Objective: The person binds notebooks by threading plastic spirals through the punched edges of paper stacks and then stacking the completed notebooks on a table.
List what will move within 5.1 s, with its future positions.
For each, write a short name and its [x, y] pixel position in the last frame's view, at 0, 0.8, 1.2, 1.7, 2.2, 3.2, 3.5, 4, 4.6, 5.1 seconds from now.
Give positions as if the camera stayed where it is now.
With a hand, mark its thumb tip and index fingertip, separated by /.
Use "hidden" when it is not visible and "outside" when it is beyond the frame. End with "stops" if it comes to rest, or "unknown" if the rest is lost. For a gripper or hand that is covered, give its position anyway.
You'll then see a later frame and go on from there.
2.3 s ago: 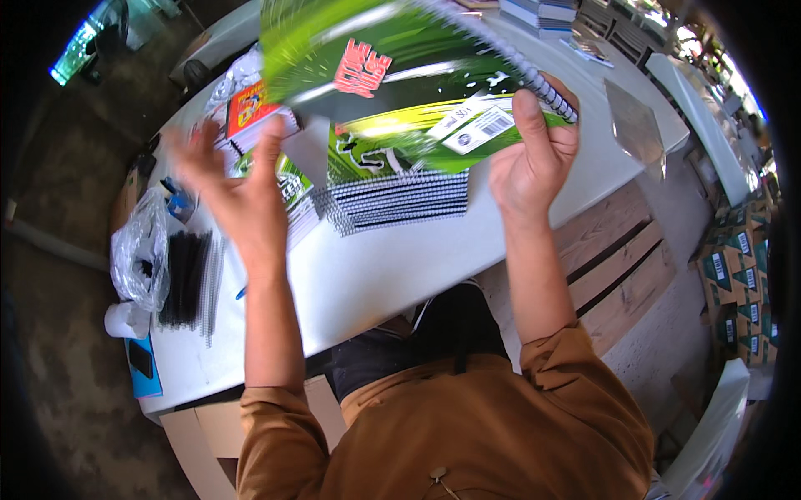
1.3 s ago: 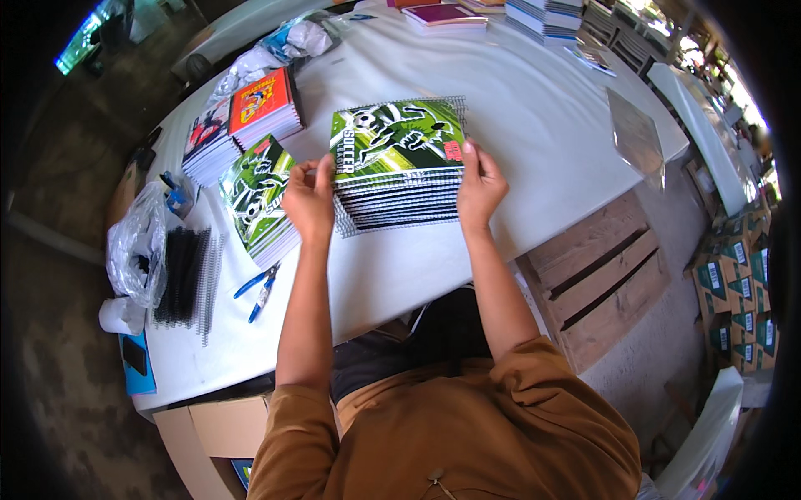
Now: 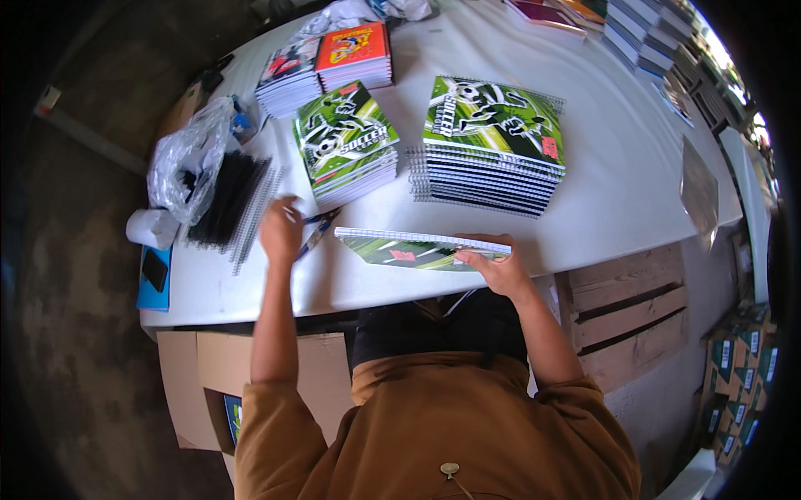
green soccer notebook: [423, 250] [414, 245] [412, 247] [417, 249] [421, 259] [418, 257] [419, 263] [422, 263] [414, 269] [402, 282]
black plastic spiral coil: hidden [320, 226] [306, 261] [304, 259] [290, 240] [256, 244] [239, 256] [254, 247] [267, 234] [329, 246]
left hand: [300, 217]/[294, 208] [326, 222]/[325, 244] [319, 208]/[322, 244] [321, 207]/[320, 245] [330, 236]/[325, 225] [336, 244]/[340, 222] [341, 243]/[341, 216] [346, 241]/[346, 225] [345, 255]/[347, 228] [378, 295]/[331, 238]
right hand: [458, 258]/[455, 239] [465, 251]/[458, 232] [464, 256]/[453, 240] [466, 256]/[456, 235] [467, 263]/[454, 244] [459, 266]/[447, 248] [459, 270]/[445, 250] [460, 273]/[448, 250] [453, 280]/[444, 258] [434, 296]/[429, 276]

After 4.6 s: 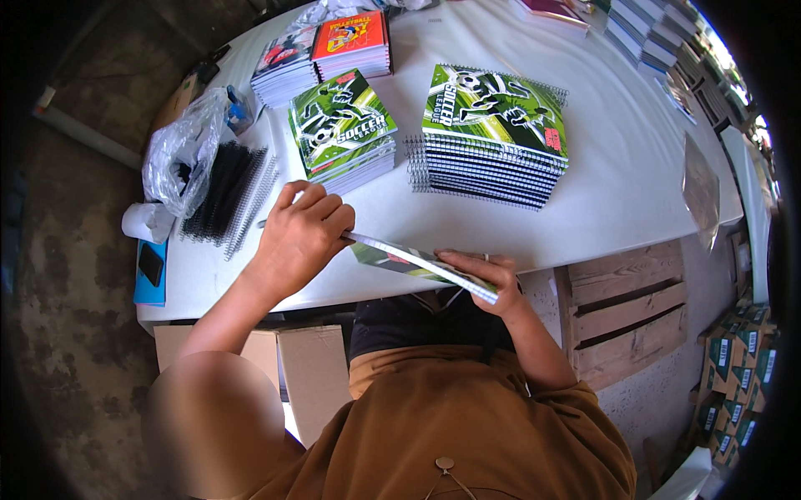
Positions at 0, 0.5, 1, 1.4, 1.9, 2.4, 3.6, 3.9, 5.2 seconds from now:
green soccer notebook: [416, 264] [401, 277] [406, 279] [407, 266] [407, 268] [398, 262] [394, 255] [386, 249] [398, 286]
black plastic spiral coil: [263, 225] [327, 236] [303, 235] [325, 217] [374, 247] [332, 229] [339, 229] [353, 240] [328, 260]
left hand: [343, 247]/[345, 219] [377, 288]/[329, 229] [389, 288]/[323, 247] [405, 298]/[366, 239] [395, 261]/[326, 179] [410, 325]/[396, 264] [419, 329]/[414, 276] [421, 307]/[420, 294] [448, 265]/[448, 245]
right hand: [455, 274]/[446, 251] [435, 289]/[430, 269] [431, 292]/[425, 269] [432, 278]/[426, 257] [435, 273]/[421, 253] [434, 269]/[423, 246] [431, 272]/[418, 249] [433, 274]/[414, 246] [425, 270]/[422, 258]

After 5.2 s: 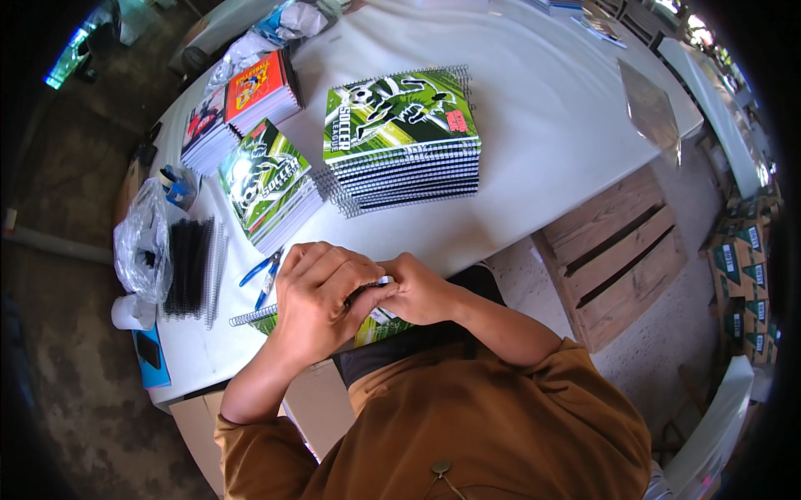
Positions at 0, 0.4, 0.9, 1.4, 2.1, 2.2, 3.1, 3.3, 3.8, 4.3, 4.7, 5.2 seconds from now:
green soccer notebook: [340, 317] [393, 91] [400, 109] stops
green soccer notebook: [263, 175] [263, 175] [263, 175] [286, 243] [349, 263] [350, 258] [341, 261] [339, 264] [338, 272] [337, 278] [340, 285] [328, 299]
black plastic spiral coil: [273, 311] [401, 128] [396, 150] stops
black plastic spiral coil: hidden hidden hidden hidden hidden hidden [258, 289] [270, 260] [251, 274] [259, 274] [205, 319] [226, 305]
left hand: [378, 286]/[369, 268] [337, 143]/[329, 124] [302, 156]/[295, 142] [311, 308]/[315, 288] [325, 277]/[316, 256] [315, 279]/[308, 259] [243, 258]/[255, 258] [263, 259]/[275, 271] [269, 266]/[270, 263] [276, 276]/[272, 258] [278, 285]/[267, 263] [323, 311]/[243, 284]
right hand: [365, 294]/[360, 284] [465, 126]/[445, 114] [480, 127]/[495, 102] [367, 299]/[338, 267] [386, 258]/[380, 243] [390, 254]/[381, 239] [400, 245]/[389, 230] [398, 246]/[386, 231] [399, 259]/[385, 242] [397, 262]/[383, 247] [399, 270]/[378, 256] [388, 295]/[369, 278]

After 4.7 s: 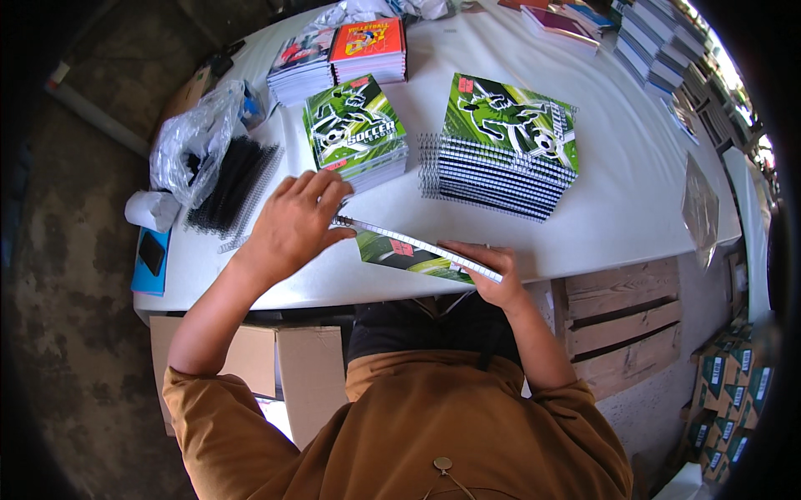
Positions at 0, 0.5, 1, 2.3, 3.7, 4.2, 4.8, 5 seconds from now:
green soccer notebook: [419, 254] [400, 264] [408, 277] [395, 253] [422, 254] [429, 262] [385, 245] [377, 248]
black plastic spiral coil: [250, 239] [281, 232] [342, 244] [378, 228] [355, 207] [369, 216] [387, 230] [394, 228]
left hand: [344, 232]/[343, 206] [373, 275]/[313, 217] [393, 332]/[363, 265] [428, 331]/[377, 259] [452, 196]/[420, 213] [468, 252]/[422, 167] [447, 328]/[426, 272] [447, 330]/[448, 255]
right hand: [459, 262]/[448, 242] [441, 282]/[434, 259] [436, 294]/[431, 270] [422, 289]/[417, 261] [431, 253]/[427, 236] [427, 268]/[418, 239] [409, 276]/[409, 244] [413, 278]/[415, 250]

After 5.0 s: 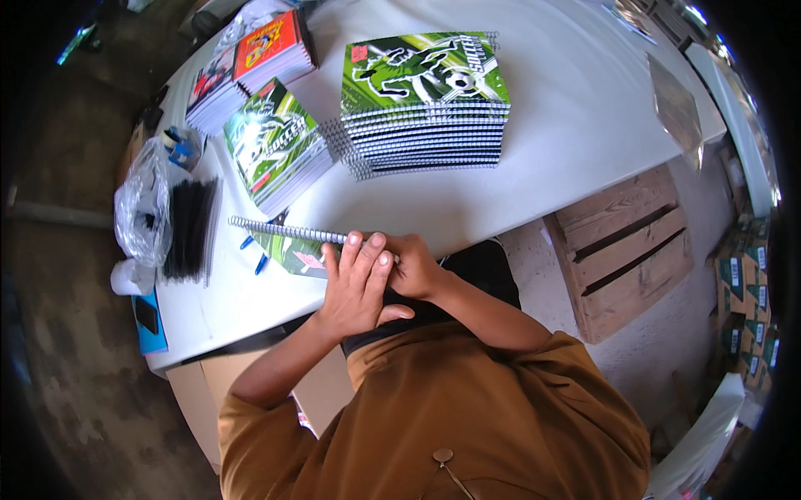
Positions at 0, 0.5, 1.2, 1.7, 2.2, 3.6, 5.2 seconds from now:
green soccer notebook: [313, 252] [361, 295] [432, 62] [422, 68] stops
green soccer notebook: [270, 136] [270, 136] [270, 136] [270, 136] [291, 185] [362, 219] [367, 226]
black plastic spiral coil: [310, 234] [270, 293] [431, 29] [425, 31] [418, 33] stops
black plastic spiral coil: hidden hidden hidden hidden hidden [224, 209] [283, 213]
left hand: [409, 314]/[378, 241] [372, 269]/[361, 237] [408, 83]/[392, 62] [322, 100]/[316, 106] [295, 250]/[303, 232] [227, 207]/[217, 212] [295, 224]/[292, 196]
right hand: [363, 269]/[355, 241] [365, 269]/[356, 243] [523, 83]/[516, 71] [506, 88]/[509, 86] [377, 250]/[354, 225] [420, 209]/[409, 189] [422, 228]/[407, 206]

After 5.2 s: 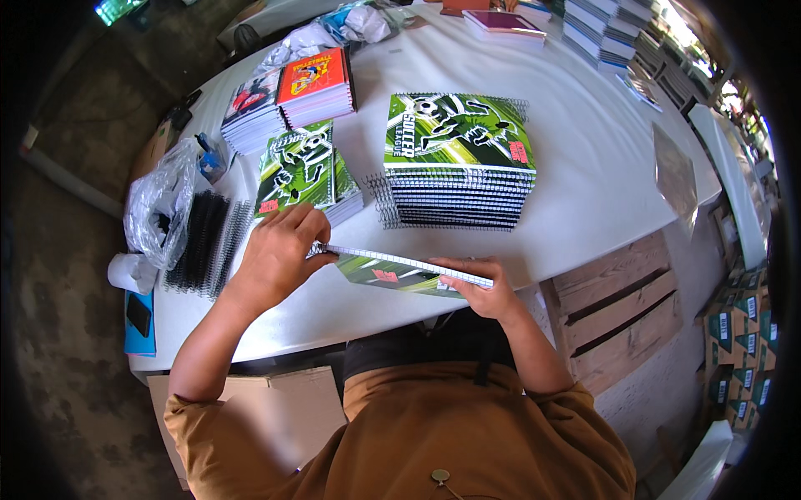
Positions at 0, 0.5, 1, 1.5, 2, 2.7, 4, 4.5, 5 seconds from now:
green soccer notebook: [403, 274] [395, 283] [396, 308] [399, 313] [380, 313] [369, 280] [392, 321] [465, 129] [459, 131]
black plastic spiral coil: [315, 249] [319, 247] [309, 269] [307, 269] [329, 291] [337, 256] [311, 296] [463, 164] [449, 170]
left hand: [325, 261]/[326, 233] [341, 273]/[322, 227] [386, 348]/[347, 284] [387, 341]/[334, 291] [379, 355]/[341, 304] [417, 350]/[385, 287] [416, 309]/[416, 280] [419, 159]/[408, 142] [301, 214]/[301, 179]
right hand: [444, 281]/[433, 260] [440, 294]/[427, 272] [429, 308]/[419, 286] [420, 319]/[411, 299] [415, 323]/[407, 300] [403, 310]/[394, 285] [399, 305]/[396, 281] [531, 173]/[526, 152] [543, 217]/[561, 187]

